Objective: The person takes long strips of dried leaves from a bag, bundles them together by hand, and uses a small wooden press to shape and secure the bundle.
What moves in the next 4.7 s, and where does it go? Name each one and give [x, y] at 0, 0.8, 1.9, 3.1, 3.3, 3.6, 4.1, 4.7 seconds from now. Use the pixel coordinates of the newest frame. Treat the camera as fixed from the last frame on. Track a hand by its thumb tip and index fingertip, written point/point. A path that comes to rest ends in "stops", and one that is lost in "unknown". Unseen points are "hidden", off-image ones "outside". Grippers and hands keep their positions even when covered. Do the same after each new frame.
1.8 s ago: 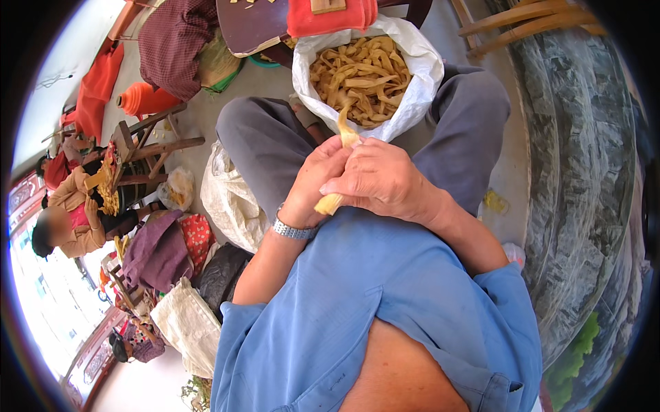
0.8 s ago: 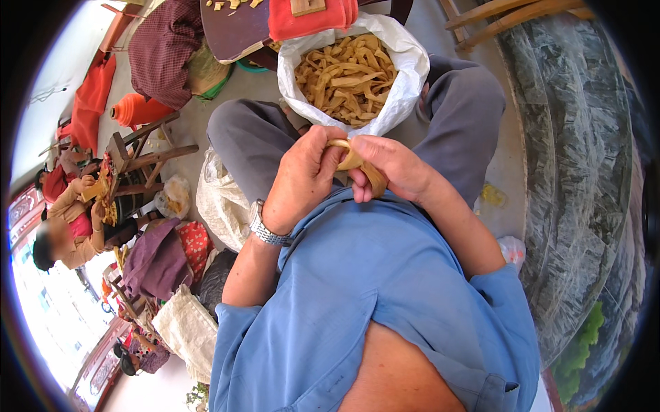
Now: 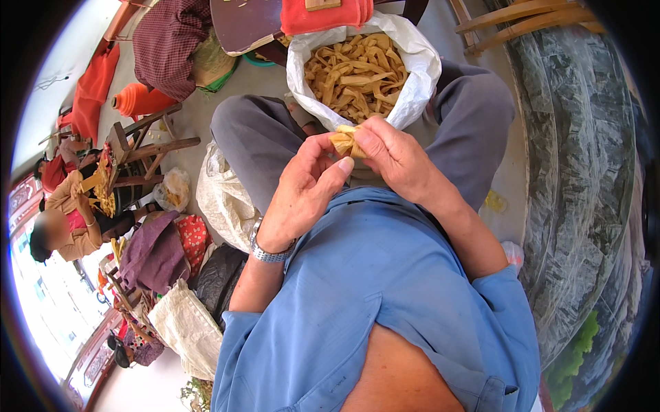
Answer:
long tan dried strip: [349, 142] hidden [332, 157] [347, 163] [359, 164] [365, 169] [374, 177] [360, 168]
left hand: [349, 153]/[347, 146] [356, 199]/[353, 180] [267, 151]/[265, 139] [338, 183]/[342, 158] [352, 182]/[345, 170] [381, 217]/[405, 197] [373, 195]/[373, 174] [346, 197]/[343, 168]
right hand: [358, 135]/[361, 143] [352, 191]/[370, 183] [405, 171]/[393, 191] [362, 179]/[355, 160] [371, 177]/[371, 161] [366, 178]/[373, 168] [375, 187]/[379, 177] [388, 171]/[376, 153]

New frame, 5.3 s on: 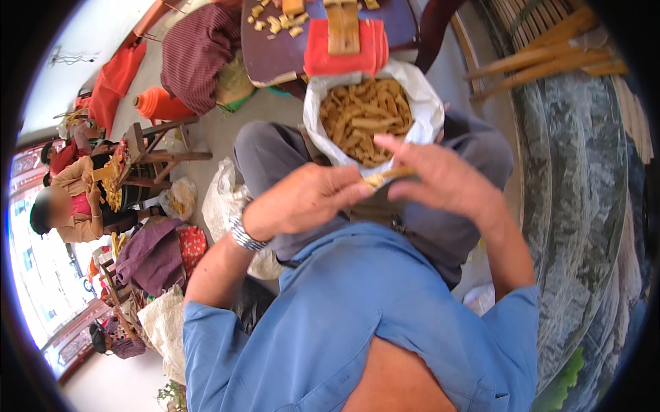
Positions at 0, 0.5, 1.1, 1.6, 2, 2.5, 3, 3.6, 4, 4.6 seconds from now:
long tan dried strip: [379, 179] [363, 207] [343, 18] [316, 40] [314, 47] [310, 50] [338, 85] [357, 166] [364, 186] [382, 287]
left hand: [366, 193]/[354, 195] [356, 223]/[348, 220] [322, 29]/[324, 22] [315, 46]/[315, 49] [294, 32]/[317, 30] [294, 43]/[308, 35] [320, 80]/[334, 79] [335, 179]/[339, 161] [353, 201]/[354, 181] [357, 288]/[348, 278]
right hand: [396, 191]/[377, 136] [385, 218]/[394, 212] [369, 21]/[374, 16] [378, 50]/[387, 57] [353, 37]/[352, 48] [362, 50]/[349, 54] [342, 101]/[348, 98] [355, 178]/[365, 170] [357, 199]/[366, 195] [388, 291]/[389, 279]

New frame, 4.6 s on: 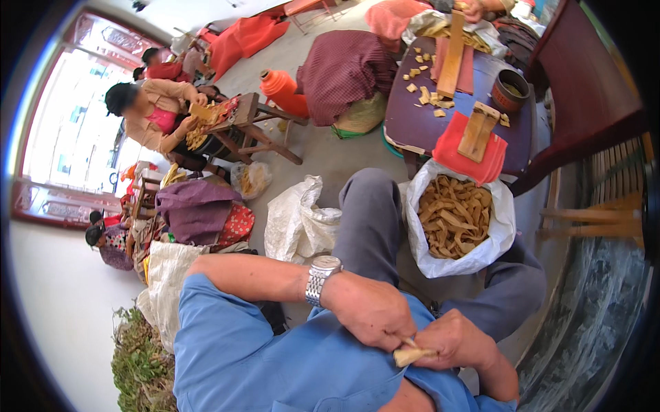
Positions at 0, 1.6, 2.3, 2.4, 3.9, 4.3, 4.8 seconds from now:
long tan dried strip: [410, 355] [453, 213] [477, 135] [475, 140] [463, 178] [454, 176] [460, 165]
left hand: [394, 348]/[389, 337] [448, 225]/[435, 226] [461, 131]/[462, 127] [458, 134]/[460, 130] [464, 174]/[468, 177] [459, 184]/[462, 185] [459, 162]/[462, 165]
right hand: [411, 360]/[418, 352] [464, 218]/[475, 216] [494, 146]/[495, 140] [493, 151]/[494, 146] [464, 185]/[467, 169] [453, 196]/[463, 171] [455, 189]/[472, 163]

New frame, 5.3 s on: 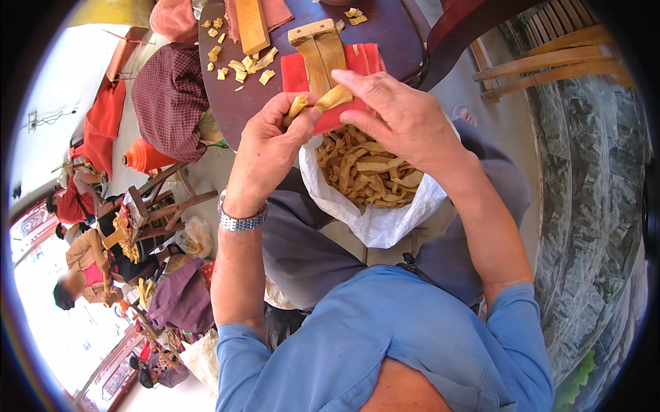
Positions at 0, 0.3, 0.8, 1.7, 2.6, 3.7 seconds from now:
long tan dried strip: [322, 102] [318, 94] [319, 73] [312, 100] hidden hidden
left hand: [313, 114]/[318, 104] [307, 100]/[312, 95] [304, 78]/[310, 75] [316, 104]/[315, 103] [224, 159]/[204, 133] [256, 194]/[251, 188]
right hand: [353, 114]/[342, 77] [361, 93]/[348, 76] [350, 74]/[342, 54] [355, 85]/[360, 82] [382, 171]/[387, 163] [376, 153]/[380, 144]

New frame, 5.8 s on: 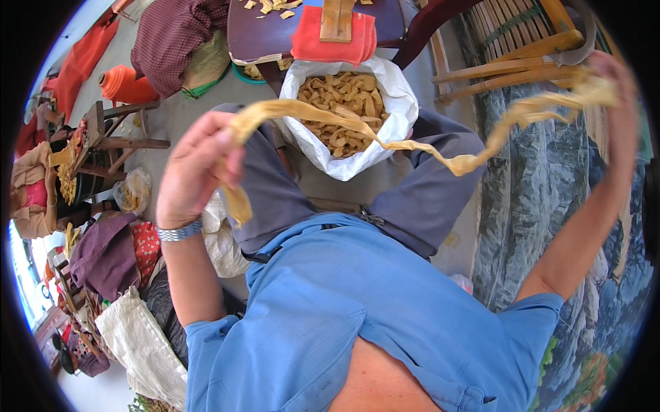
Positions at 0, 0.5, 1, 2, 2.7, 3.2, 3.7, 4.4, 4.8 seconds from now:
long tan dried strip: [402, 145] [358, 165] [331, 146] [342, 171] [339, 177] [339, 196] [343, 177] [340, 152] [349, 180]
left hand: [222, 132]/[239, 128] [355, 180]/[360, 176] [336, 146]/[348, 146] [339, 193]/[343, 191] [332, 181]/[336, 177] [329, 191]/[343, 179] [338, 174]/[343, 169] [313, 140]/[319, 148] [330, 171]/[348, 133]
right hand: [564, 78]/[566, 55] [380, 154]/[367, 135] [379, 146]/[367, 112] [341, 165]/[342, 157] [348, 171]/[347, 180] [342, 182]/[338, 201] [357, 170]/[348, 174] [356, 167]/[358, 164] [346, 161]/[353, 158]

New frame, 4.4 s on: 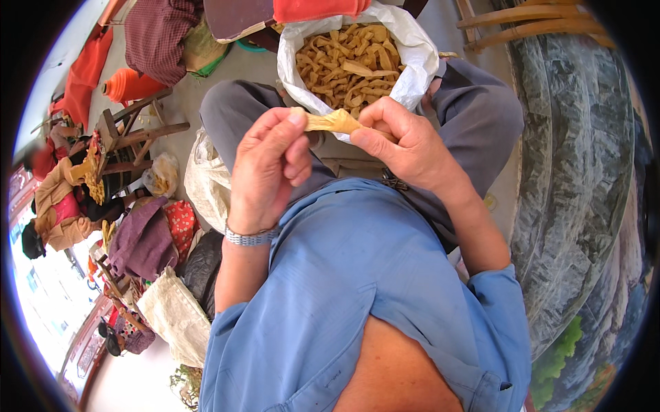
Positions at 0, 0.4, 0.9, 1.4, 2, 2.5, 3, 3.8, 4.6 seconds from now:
long tan dried strip: [335, 123] [347, 154] [363, 197] outside outside outside [343, 77] [363, 141] [341, 101]
left hand: [297, 114]/[308, 122] [327, 145]/[341, 100] [349, 214]/[338, 202] outside outside [300, 3]/[295, 6] [348, 89]/[370, 94] [346, 136]/[347, 116] [323, 115]/[330, 101]
right hand: [356, 138]/[363, 132] [342, 133]/[353, 126] [378, 207]/[405, 194] outside outside [368, 0]/outside [321, 172]/[306, 169] [365, 113]/[352, 130] [360, 89]/[346, 93]

